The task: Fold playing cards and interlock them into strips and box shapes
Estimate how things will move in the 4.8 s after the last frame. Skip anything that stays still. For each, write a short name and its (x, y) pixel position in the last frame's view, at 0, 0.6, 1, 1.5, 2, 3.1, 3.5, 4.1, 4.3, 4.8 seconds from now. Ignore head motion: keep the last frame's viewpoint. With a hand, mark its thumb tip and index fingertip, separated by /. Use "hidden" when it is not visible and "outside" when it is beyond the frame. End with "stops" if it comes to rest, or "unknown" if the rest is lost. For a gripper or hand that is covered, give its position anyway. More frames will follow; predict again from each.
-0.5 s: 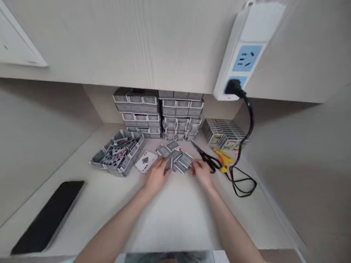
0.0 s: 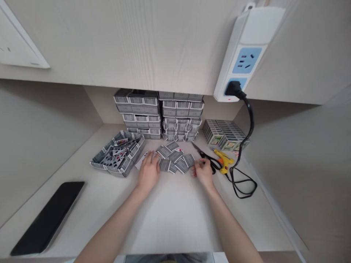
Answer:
ace of spades card (base of the card strip): (143, 160) (150, 159) (150, 157) (151, 158) (157, 162) (183, 156) (186, 155) (185, 156) (186, 157) (188, 154)
left hand: (158, 163)/(159, 155) (150, 163)/(151, 153) (150, 165)/(154, 160) (153, 164)/(157, 159) (156, 163)/(161, 157) (156, 166)/(157, 156) (163, 169)/(164, 159) (160, 166)/(158, 158) (164, 170)/(165, 159) (167, 174)/(167, 159)
right hand: (195, 161)/(199, 160) (193, 162)/(195, 161) (192, 162)/(193, 163) (189, 162)/(190, 163) (187, 162)/(186, 164) (191, 161)/(192, 164) (195, 159)/(196, 160) (196, 159)/(195, 160) (196, 159)/(195, 160) (192, 160)/(196, 155)

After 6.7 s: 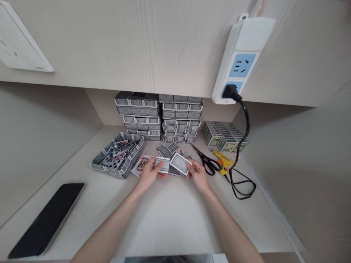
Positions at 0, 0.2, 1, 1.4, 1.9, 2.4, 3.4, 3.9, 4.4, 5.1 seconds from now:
ace of spades card (base of the card strip): (180, 163) (178, 168) (175, 172) (174, 175) (175, 177) (172, 171) (165, 160) (165, 161) stops
folded grey-backed card: hidden (189, 161) (189, 161) (189, 161) (189, 161) (190, 161) (183, 160) stops
left hand: (166, 163)/(163, 162) (166, 163)/(163, 162) (169, 167)/(162, 160) (171, 172)/(169, 166) (175, 174)/(173, 169) (167, 165)/(168, 163) (168, 167)/(159, 157) (170, 169)/(161, 158) (169, 169)/(160, 158) (169, 169)/(162, 161)
right hand: (186, 164)/(185, 163) (182, 167)/(180, 166) (180, 169)/(178, 168) (179, 171)/(177, 171) (177, 172)/(175, 173) (189, 166)/(194, 157) (189, 162)/(190, 166) (188, 164)/(189, 166) stops

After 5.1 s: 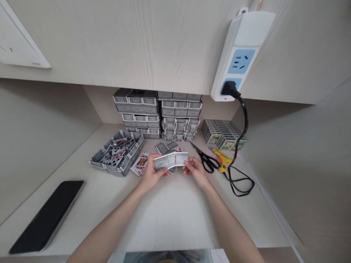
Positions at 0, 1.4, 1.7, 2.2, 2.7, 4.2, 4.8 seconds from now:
ace of spades card (base of the card strip): (165, 161) (171, 169) (171, 170) (173, 171) (176, 161) (178, 158) (169, 167)
folded grey-backed card: (182, 159) (184, 166) (183, 167) (181, 169) hidden hidden hidden
red face playing card: (140, 164) (140, 164) (140, 164) (140, 164) hidden (141, 162) (168, 178)
left hand: (168, 167)/(160, 159) (169, 165)/(170, 161) (169, 165)/(169, 163) (170, 167)/(171, 166) (155, 159)/(156, 152) (158, 161)/(160, 159) (167, 167)/(166, 164)
right hand: (185, 162)/(187, 164) (180, 166)/(182, 164) (181, 167)/(182, 165) (176, 170)/(178, 167) (182, 165)/(184, 163) (184, 163)/(183, 161) (178, 169)/(174, 166)

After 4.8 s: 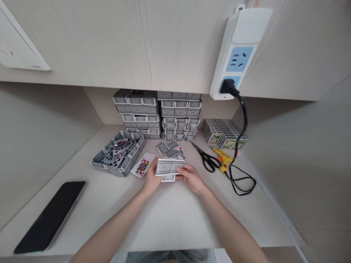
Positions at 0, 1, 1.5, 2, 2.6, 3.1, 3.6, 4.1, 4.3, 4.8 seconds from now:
ace of spades card (base of the card strip): (169, 167) (165, 160) (166, 161) (164, 161) (164, 163) (164, 163) (164, 161) (164, 161) (163, 161) (165, 164)
red face playing card: (168, 178) (188, 159) (187, 158) (186, 161) (183, 165) (184, 165) (183, 165) (183, 165) (183, 166) (183, 169)
left hand: (168, 167)/(166, 164) (162, 159)/(160, 158) (164, 160)/(160, 158) (162, 159)/(160, 158) (163, 161)/(156, 158) (163, 161)/(157, 158) (162, 160)/(156, 155) (161, 160)/(156, 156) stops
right hand: (178, 169)/(174, 166) (190, 160)/(191, 155) (190, 159)/(191, 155) (187, 161)/(188, 157) (185, 164)/(185, 161) (184, 165)/(185, 161) (184, 164)/(185, 160) (183, 164)/(184, 161) (183, 165)/(185, 158) (181, 168)/(180, 163)

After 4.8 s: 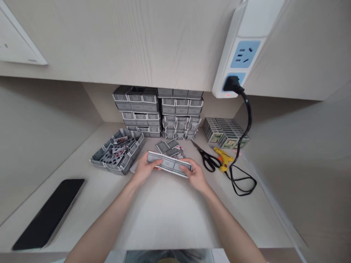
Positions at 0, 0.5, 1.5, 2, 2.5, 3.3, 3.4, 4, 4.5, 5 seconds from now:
ace of spades card (base of the card strip): (166, 163) (166, 164) (163, 159) (157, 153) (159, 155) (161, 155) (161, 155) (160, 154) (161, 154) (165, 159)
red face playing card: (184, 169) (184, 169) (176, 161) (169, 153) (170, 154) (172, 153) (173, 154) (172, 153) (173, 153) hidden
folded grey-backed card: hidden hidden hidden (180, 163) (186, 160) (187, 158) (186, 158) (188, 157) (187, 158) (186, 160)
left hand: (163, 160)/(158, 156) (165, 161)/(159, 157) (163, 160)/(156, 155) (156, 155)/(149, 151) (158, 156)/(151, 153) (160, 156)/(153, 152) (160, 156)/(153, 152) (160, 156)/(153, 153) (160, 156)/(153, 153) (162, 159)/(155, 155)
right hand: (182, 167)/(181, 162) (183, 167)/(182, 164) (184, 162)/(184, 160) (178, 171)/(181, 154) (180, 166)/(187, 154) (182, 163)/(192, 156) (182, 163)/(191, 156) (184, 162)/(192, 156) (183, 162)/(192, 156) (183, 163)/(187, 155)

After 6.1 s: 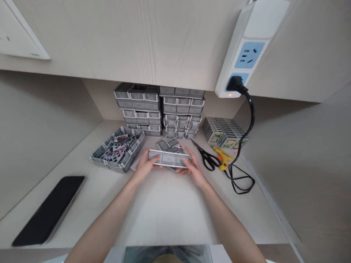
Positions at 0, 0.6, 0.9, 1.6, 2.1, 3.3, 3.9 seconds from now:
ace of spades card (base of the card strip): (167, 159) (156, 168) (158, 172) (166, 181) (166, 181) (166, 183) (163, 180)
face playing card: hidden (138, 162) (138, 162) (148, 155) (147, 155) (189, 159) (185, 159)
left hand: (161, 156)/(157, 152) (158, 153)/(157, 152) (162, 155)/(161, 155) (152, 163)/(151, 151) (151, 163)/(154, 163) (177, 177)/(177, 158) (169, 169)/(170, 155)
right hand: (186, 160)/(186, 149) (183, 163)/(183, 156) (179, 163)/(180, 150) (185, 158)/(185, 154) (190, 157)/(187, 157) (194, 157)/(195, 160) (190, 160)/(191, 158)

